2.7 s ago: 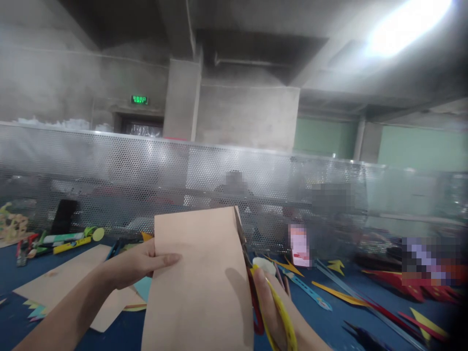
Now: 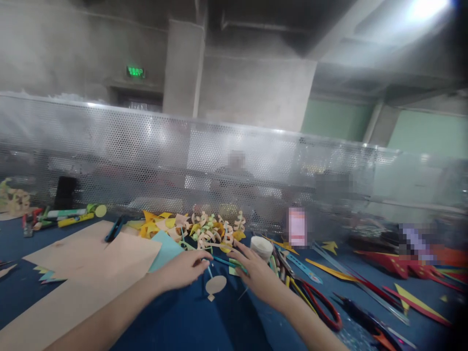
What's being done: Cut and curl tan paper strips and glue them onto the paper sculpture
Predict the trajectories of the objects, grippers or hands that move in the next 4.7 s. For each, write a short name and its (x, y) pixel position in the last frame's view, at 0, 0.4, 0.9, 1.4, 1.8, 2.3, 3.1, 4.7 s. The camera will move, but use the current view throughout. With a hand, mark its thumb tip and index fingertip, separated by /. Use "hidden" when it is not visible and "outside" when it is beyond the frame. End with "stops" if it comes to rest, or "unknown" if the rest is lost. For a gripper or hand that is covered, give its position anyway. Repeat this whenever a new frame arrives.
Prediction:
long tan paper strip: (244, 292) (231, 277) (218, 262) (237, 269) hidden hidden (235, 274) (229, 304)
paper sculpture with blue stem and round tan base: (214, 279) (212, 277) (214, 287) (229, 310) (225, 312) (209, 286) (205, 293) (204, 291)
dark blue hot glue gun: (366, 320) (366, 320) (366, 320) (366, 320) (366, 320) (366, 320) (366, 320) (385, 295)
left hand: (212, 260)/(214, 262) (214, 256)/(216, 279) (208, 290)/(205, 289) (205, 292)/(209, 298) (206, 293)/(201, 314) (206, 288)/(211, 284) (204, 288)/(208, 290) (207, 285)/(210, 287)
right hand: (241, 265)/(230, 254) (237, 265)/(231, 262) (236, 269)/(230, 267) (233, 271)/(232, 270) (227, 315)/(230, 321) (208, 284)/(211, 288) (234, 275)/(233, 275) (360, 290)/(367, 290)

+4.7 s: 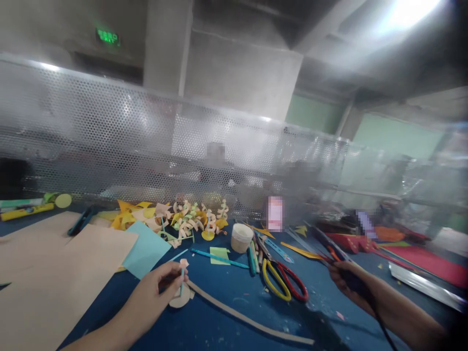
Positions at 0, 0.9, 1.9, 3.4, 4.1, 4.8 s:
dark blue hot glue gun: (350, 273) (228, 284) (225, 281) (228, 280) (230, 280) (238, 279)
right hand: (326, 268)/(332, 268) (219, 298)/(218, 310) (215, 295)/(214, 308) (215, 294)/(216, 307) (218, 295)/(218, 307) (229, 295)/(234, 313)

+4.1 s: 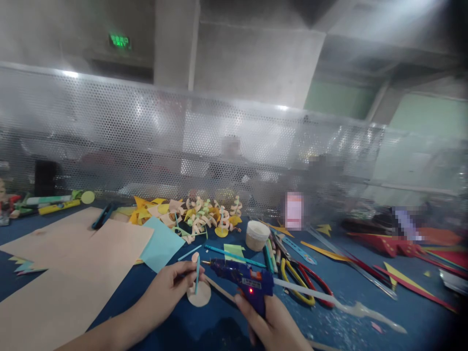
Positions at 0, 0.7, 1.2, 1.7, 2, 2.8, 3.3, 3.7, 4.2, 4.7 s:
long tan paper strip: (223, 292) (223, 292) (223, 292) (223, 292) (202, 280) (238, 311) (207, 264) (206, 264) (243, 320) (205, 268)
dark blue hot glue gun: (246, 280) (255, 279) (294, 286) (367, 300) stops
left hand: (200, 274)/(207, 276) (199, 274)/(206, 274) (199, 274)/(206, 274) (198, 271)/(204, 271) (197, 269)/(203, 269) (199, 270)/(205, 266) (199, 273)/(202, 271) (199, 274)/(203, 259) (197, 274)/(199, 257) (198, 274)/(202, 263)
right hand: (234, 294)/(234, 304) (246, 294)/(251, 313) unknown

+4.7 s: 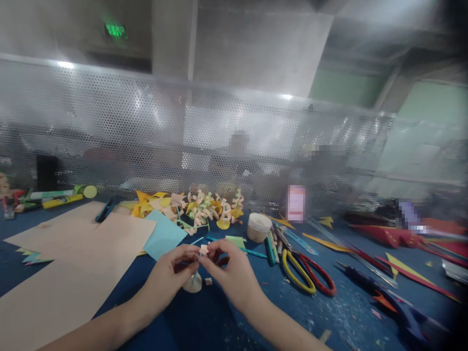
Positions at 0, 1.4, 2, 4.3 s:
long tan paper strip: (206, 256) (242, 312) (234, 295) (188, 267)
paper sculpture with blue stem and round tan base: (197, 268) (202, 265) (198, 258) (210, 282)
left hand: (200, 264)/(203, 253) (200, 269)/(203, 263) (198, 262)/(199, 262) (207, 287)/(206, 283)
right hand: (204, 258)/(205, 258) (204, 254)/(207, 256) (238, 280)/(214, 278) (194, 250)/(178, 257)

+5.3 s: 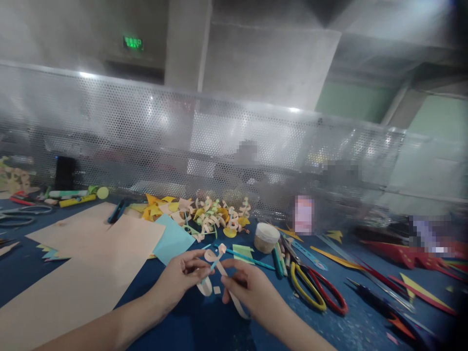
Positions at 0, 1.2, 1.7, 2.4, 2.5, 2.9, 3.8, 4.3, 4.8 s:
long tan paper strip: (229, 287) (227, 279) (216, 299) (206, 257) (207, 259) (210, 261) (218, 263) (214, 280) (213, 265)
paper sculpture with blue stem and round tan base: (213, 267) (211, 264) (211, 266) (217, 278) (216, 272) (214, 268) (215, 270) (215, 282) (215, 276)
left hand: (214, 269)/(214, 258) (213, 266)/(215, 263) (213, 269)/(214, 265) (215, 280)/(203, 263) (214, 278)/(201, 259) (215, 274)/(208, 259) (213, 273)/(206, 259) (210, 289)/(214, 271) (213, 282)/(210, 260)
right hand: (221, 278)/(213, 270) (229, 274)/(226, 269) (217, 299)/(221, 303) (205, 253)/(210, 257) (205, 253)/(212, 259) (216, 259)/(206, 245) (219, 270)/(218, 271) (219, 279)/(216, 279) (219, 275)/(214, 277)

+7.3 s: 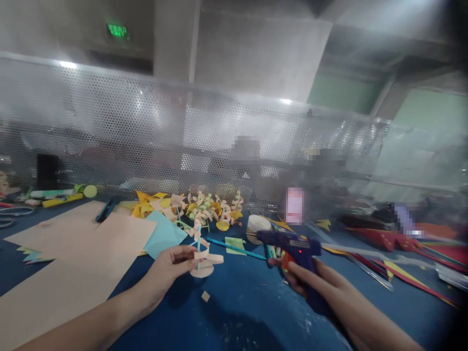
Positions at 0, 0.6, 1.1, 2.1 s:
dark blue hot glue gun: hidden (242, 274) (233, 269) (234, 273)

